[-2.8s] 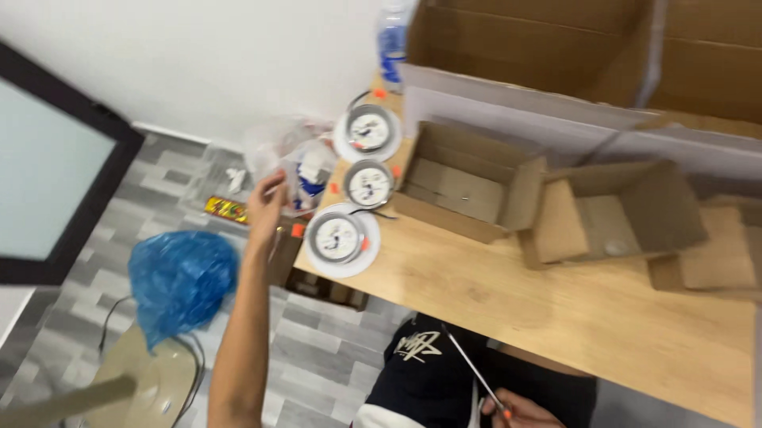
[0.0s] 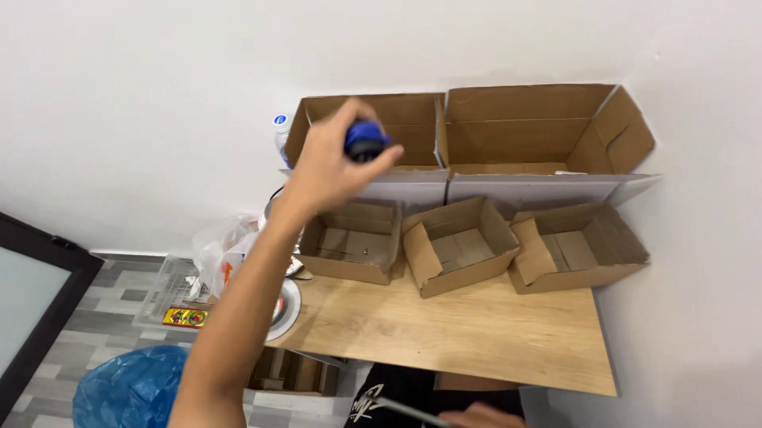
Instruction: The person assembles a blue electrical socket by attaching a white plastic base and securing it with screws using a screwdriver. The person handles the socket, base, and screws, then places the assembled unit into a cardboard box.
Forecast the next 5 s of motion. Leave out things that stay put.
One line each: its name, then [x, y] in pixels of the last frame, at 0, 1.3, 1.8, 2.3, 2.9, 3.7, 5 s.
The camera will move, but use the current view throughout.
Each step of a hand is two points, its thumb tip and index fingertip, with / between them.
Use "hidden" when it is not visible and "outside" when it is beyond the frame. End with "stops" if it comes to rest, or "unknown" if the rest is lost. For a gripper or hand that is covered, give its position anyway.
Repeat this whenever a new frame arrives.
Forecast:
blue electrical socket with black core: [366, 140] [367, 322] stops
orange-handled screwdriver: [431, 418] [440, 321] stops
left hand: [399, 155]/[377, 133] [377, 344]/[367, 300] [382, 343]/[374, 309] [382, 342]/[374, 313] [375, 344]/[372, 315] [376, 341]/[370, 310] [378, 337]/[373, 309]
right hand: outside/[438, 427] [573, 251]/[552, 230] [532, 261]/[532, 263] [538, 254]/[545, 247] [549, 209]/[578, 218] [468, 181]/[463, 157] [519, 162]/[523, 121]

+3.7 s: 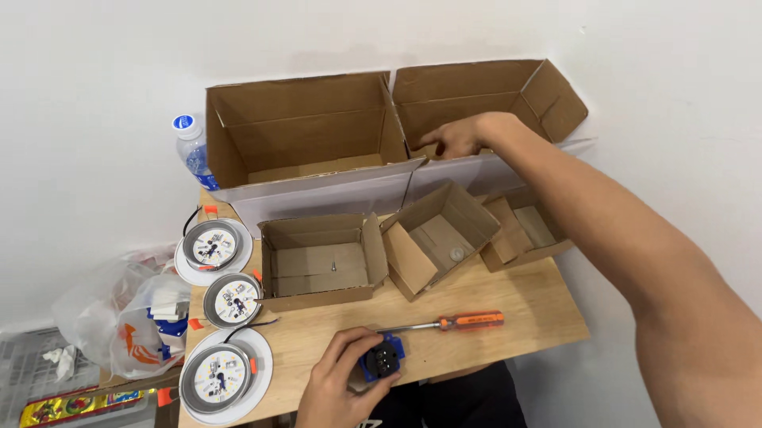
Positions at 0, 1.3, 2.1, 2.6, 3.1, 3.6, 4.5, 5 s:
blue electrical socket with black core: [381, 358] [386, 354] [319, 375] [334, 377] [372, 377] [392, 364] [394, 361] [394, 359]
white plastic socket base: hidden [485, 120] [405, 358] [393, 373] [392, 370] [410, 361] stops
left hand: [398, 372]/[382, 339] [400, 367]/[385, 337] [342, 389]/[311, 349] [348, 406]/[318, 342] [391, 408]/[354, 350] [404, 382]/[391, 337] stops
right hand: [434, 169]/[416, 143] [486, 143]/[479, 100] [409, 385]/[396, 329] [399, 401]/[381, 351] [401, 395]/[382, 343] [396, 394]/[380, 339] stops

